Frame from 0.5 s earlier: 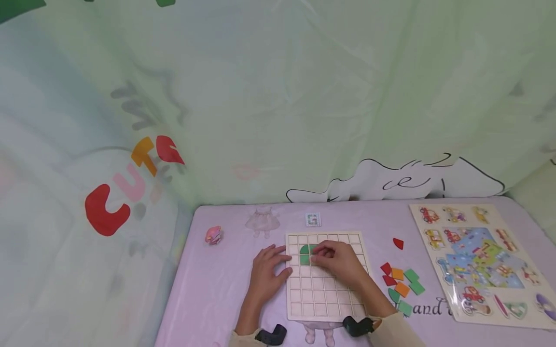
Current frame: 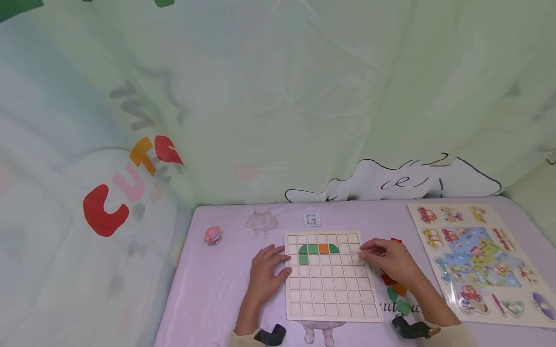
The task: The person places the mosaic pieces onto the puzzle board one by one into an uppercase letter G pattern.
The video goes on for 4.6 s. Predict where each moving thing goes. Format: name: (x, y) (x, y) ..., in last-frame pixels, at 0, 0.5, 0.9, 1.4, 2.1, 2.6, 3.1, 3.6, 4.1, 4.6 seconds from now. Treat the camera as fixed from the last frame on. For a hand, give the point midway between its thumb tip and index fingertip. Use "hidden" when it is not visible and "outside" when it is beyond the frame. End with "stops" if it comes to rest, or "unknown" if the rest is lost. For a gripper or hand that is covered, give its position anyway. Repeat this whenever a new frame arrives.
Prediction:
orange square tile: (396, 274) (396, 274) (394, 272) (395, 273) (359, 260) (317, 267) (305, 269) stops
right hand: (371, 252) (403, 263) (406, 271) (406, 272) (369, 258) (332, 264) (319, 266) stops

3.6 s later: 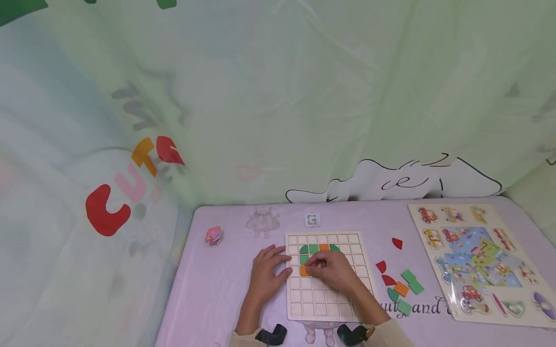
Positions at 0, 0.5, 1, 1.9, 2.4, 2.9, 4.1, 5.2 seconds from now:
green square tile: (408, 277) (408, 277) (408, 277) (408, 277) (408, 277) (408, 276) (399, 266) (314, 276)
right hand: (319, 268) (319, 268) (319, 269) (352, 263) (404, 265) (420, 274) (408, 269) (329, 272)

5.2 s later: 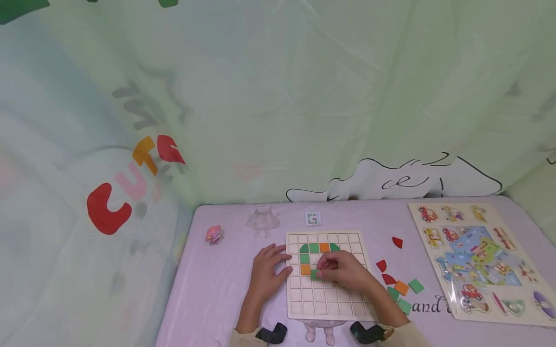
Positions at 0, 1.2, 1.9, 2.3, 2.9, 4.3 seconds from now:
right hand: (329, 271) (320, 278) (321, 280) (322, 280) (348, 266) (406, 245)

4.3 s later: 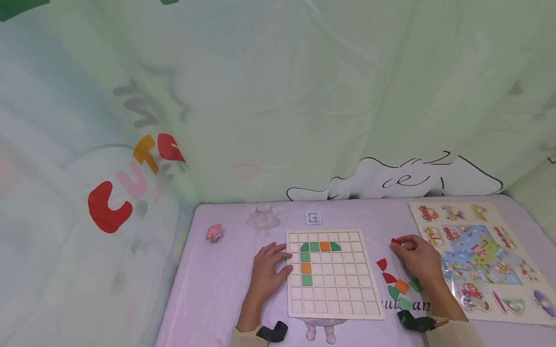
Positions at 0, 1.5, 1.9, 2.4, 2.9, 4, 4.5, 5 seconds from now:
red quarter-circle tile: (395, 241) (344, 264) (316, 281) (307, 291) stops
right hand: (406, 244) (354, 265) (329, 280) (322, 289) (322, 290) (323, 292) (326, 288) (370, 274)

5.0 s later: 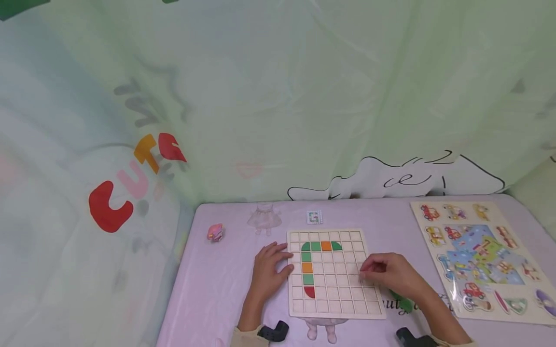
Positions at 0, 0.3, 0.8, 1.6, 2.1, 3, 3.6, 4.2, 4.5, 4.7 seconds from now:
green square tile: (407, 305) (407, 305) (405, 304) (405, 305) (403, 296) (393, 269) (339, 269) (325, 277) stops
right hand: (372, 273) (399, 277) (413, 295) (416, 300) (415, 296) (404, 272) (352, 270) (337, 277) stops

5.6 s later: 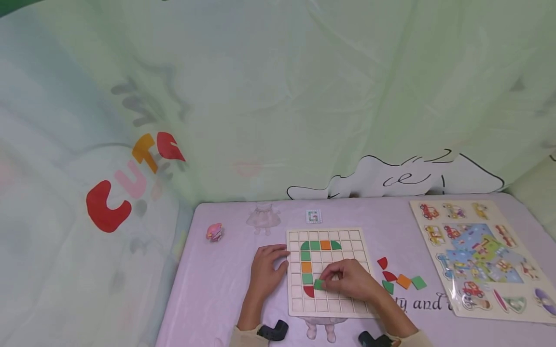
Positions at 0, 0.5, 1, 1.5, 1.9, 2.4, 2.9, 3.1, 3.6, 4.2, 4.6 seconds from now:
orange square tile: (404, 281) (404, 281) (404, 281) (404, 281) (404, 281) (404, 281) (404, 281) (403, 281) (403, 278) (403, 276) (395, 265)
right hand: (333, 282) (334, 287) (334, 288) (335, 288) (335, 286) (369, 274) (408, 273) (410, 278) (411, 278) (412, 276) (404, 266)

